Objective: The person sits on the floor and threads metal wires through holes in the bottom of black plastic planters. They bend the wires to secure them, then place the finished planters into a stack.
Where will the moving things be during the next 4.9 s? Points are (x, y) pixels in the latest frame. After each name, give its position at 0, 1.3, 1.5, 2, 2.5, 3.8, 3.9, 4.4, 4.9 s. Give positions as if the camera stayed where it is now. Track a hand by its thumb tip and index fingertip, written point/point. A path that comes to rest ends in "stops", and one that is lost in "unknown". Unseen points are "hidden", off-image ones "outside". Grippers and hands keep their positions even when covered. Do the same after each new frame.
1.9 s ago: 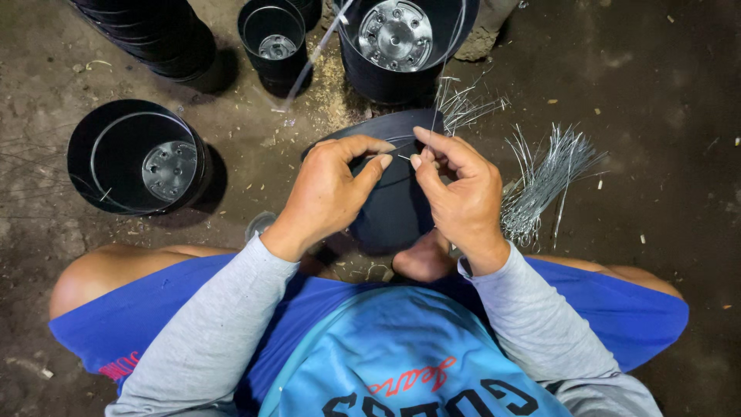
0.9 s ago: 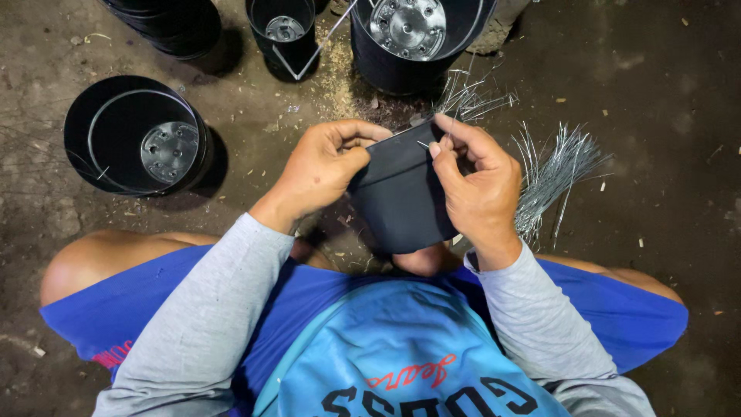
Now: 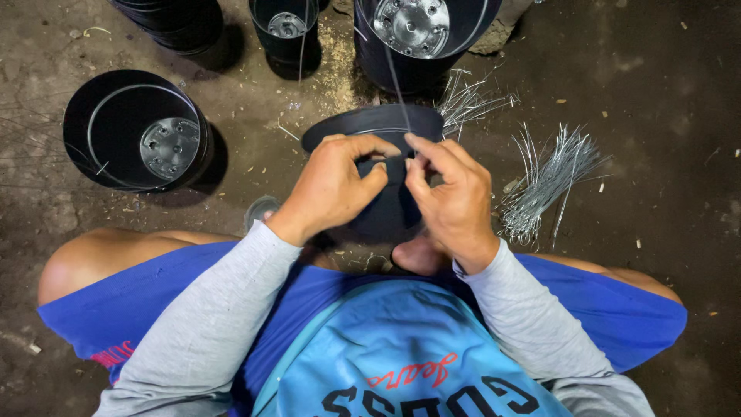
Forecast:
black plastic planter: (376, 168) (381, 155) (380, 161) (384, 189) (367, 181) (365, 206) (364, 207) (376, 209) (406, 207)
thin metal wire hanger: (391, 64) (364, 126) (331, 131) (399, 132) (378, 99) (401, 110) (388, 108) (394, 82) (402, 108)
left hand: (383, 169)/(390, 155) (396, 204)/(391, 195) (397, 202)/(395, 200) (400, 197)/(397, 176) (391, 177)/(393, 175) (400, 195)/(399, 189) (397, 186)/(391, 181) (360, 163)/(358, 158) (364, 230)/(367, 231)
right hand: (412, 163)/(410, 136) (405, 200)/(413, 196) (402, 204)/(409, 195) (409, 195)/(411, 188) (403, 196)/(406, 191) (398, 220)/(404, 213) (400, 220)/(407, 214) (445, 210)/(448, 207) (479, 166)/(478, 165)

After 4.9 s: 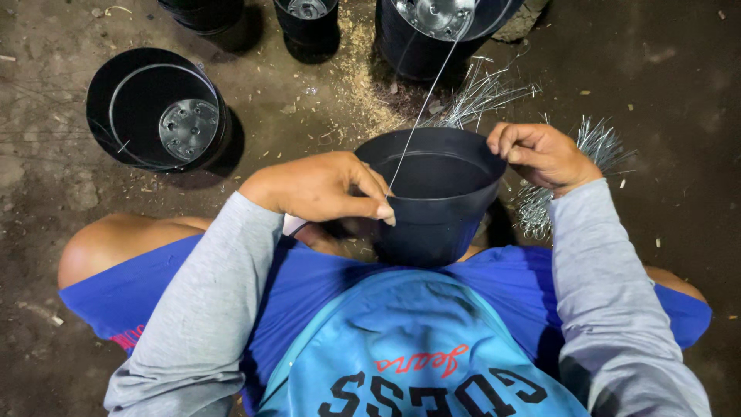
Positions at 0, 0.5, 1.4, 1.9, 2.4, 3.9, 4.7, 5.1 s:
black plastic planter: (426, 195) (376, 178) (390, 186) (386, 188) (385, 193) (376, 167) (394, 173) (404, 186)
thin metal wire hanger: (428, 93) (379, 88) (376, 84) (373, 86) (376, 85) (391, 87) (421, 86) (420, 85)
left hand: (385, 216)/(387, 217) (393, 171)/(393, 176) (382, 163)/(394, 152) (384, 164)/(395, 156) (383, 161)/(391, 153) (391, 173)/(387, 170) (404, 183)/(404, 179) (414, 184)/(408, 158)
right hand: (501, 156)/(500, 155) (402, 189)/(397, 192) (412, 163)/(416, 160) (410, 164)/(412, 160) (409, 161)/(414, 159) (396, 187)/(409, 170) (414, 186)/(428, 174) (424, 184)/(423, 172)

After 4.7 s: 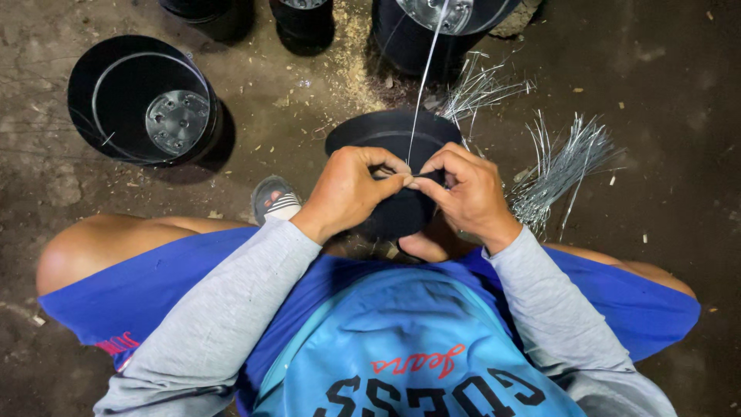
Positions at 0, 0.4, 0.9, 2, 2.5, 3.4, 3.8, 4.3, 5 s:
black plastic planter: (394, 170) (403, 184) (385, 161) (385, 195) (380, 170) (375, 151) (346, 140) (280, 155) (1, 67)
thin metal wire hanger: (423, 81) (422, 80) (407, 79) (439, 77) (385, 94) (360, 96) (361, 76) (234, 41) outside
left hand: (404, 180)/(404, 176) (414, 181)/(407, 155) (406, 166)/(407, 167) (413, 184)/(410, 177) (399, 115)/(368, 68) (362, 86)/(357, 87) (369, 78)/(361, 71) (232, 50)/(246, 18) outside
right hand: (414, 184)/(428, 172) (424, 181)/(423, 169) (418, 178)/(419, 175) (411, 207)/(414, 194) (373, 221)/(382, 214) (365, 210)/(373, 208) (388, 205)/(384, 190) (372, 166)/(350, 145) (170, 115)/(169, 101)

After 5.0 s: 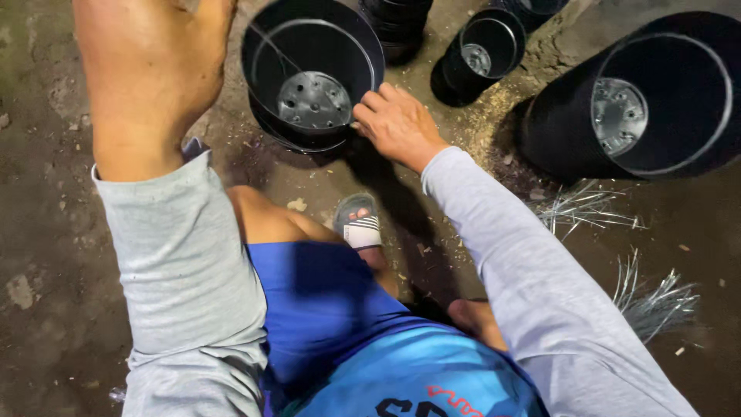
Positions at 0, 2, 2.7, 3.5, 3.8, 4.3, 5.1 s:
black plastic planter: (313, 72) (342, 102) stops
thin metal wire hanger: hidden hidden (574, 222) (672, 253) outside (664, 263) (702, 263)
right hand: (347, 123)/(353, 112) (519, 214)/(519, 199) (551, 202)/(554, 195) (705, 249)/(699, 245) outside (676, 252)/(680, 252) (702, 256)/(700, 253)

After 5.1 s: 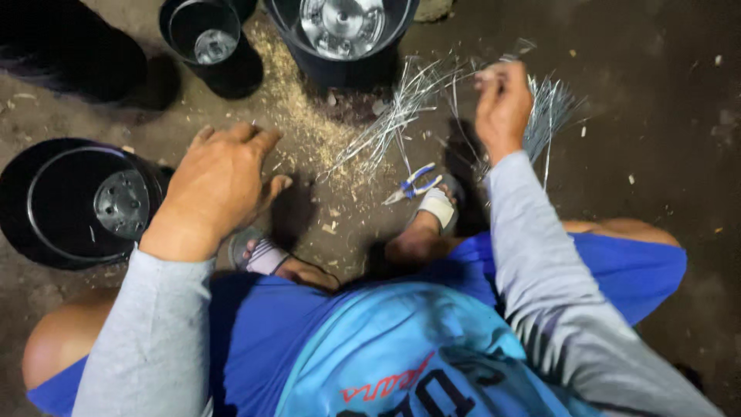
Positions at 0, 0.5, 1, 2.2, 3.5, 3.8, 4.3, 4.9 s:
thin metal wire hanger: (492, 72) (563, 78) (514, 76) (399, 117) (369, 144) (365, 139) stops
left hand: (285, 182)/(275, 131) (288, 186)/(281, 139) (331, 194)/(328, 155) (378, 133)/(372, 107) (352, 129)/(355, 96) (348, 124)/(354, 90) (349, 128)/(359, 101) (321, 96)/(325, 79)
right hand: (488, 66)/(484, 66) (605, 70)/(610, 66) (535, 53)/(539, 49) (403, 117)/(395, 114) (374, 141)/(373, 146) (378, 131)/(378, 140) (380, 132)/(379, 139) (379, 175)/(375, 166)

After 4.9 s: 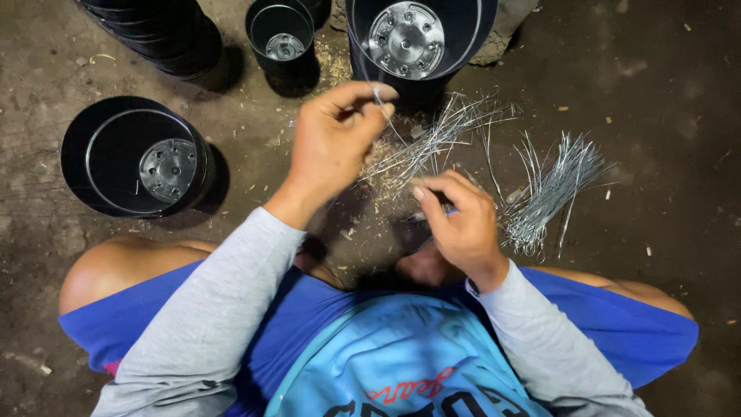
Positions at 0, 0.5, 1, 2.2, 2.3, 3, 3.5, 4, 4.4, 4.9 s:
black plastic planter: (418, 35) (418, 35) (423, 14) (355, 81) (382, 145) (377, 193) (366, 188) (366, 192) (362, 192) (345, 176)
thin metal wire hanger: (411, 156) (436, 158) (474, 159) (618, 64) (588, 55) (365, 93) (361, 105) (360, 107) (358, 109) (288, 122)
left hand: (387, 109)/(393, 96) (431, 128)/(448, 94) (420, 88)/(424, 64) (386, 85)/(376, 78) (375, 116)/(367, 109) (364, 168)/(373, 165) (363, 173)/(366, 165) (363, 175)/(366, 167) (363, 177)/(366, 169) (375, 188)/(375, 175)
right hand: (420, 191)/(418, 182) (451, 212)/(450, 207) (493, 183)/(496, 181) (517, 126)/(523, 106) (491, 132)/(498, 108) (393, 168)/(395, 147) (395, 173)/(397, 153) (395, 176)/(397, 156) (392, 178)/(394, 159) (394, 185)/(391, 167)

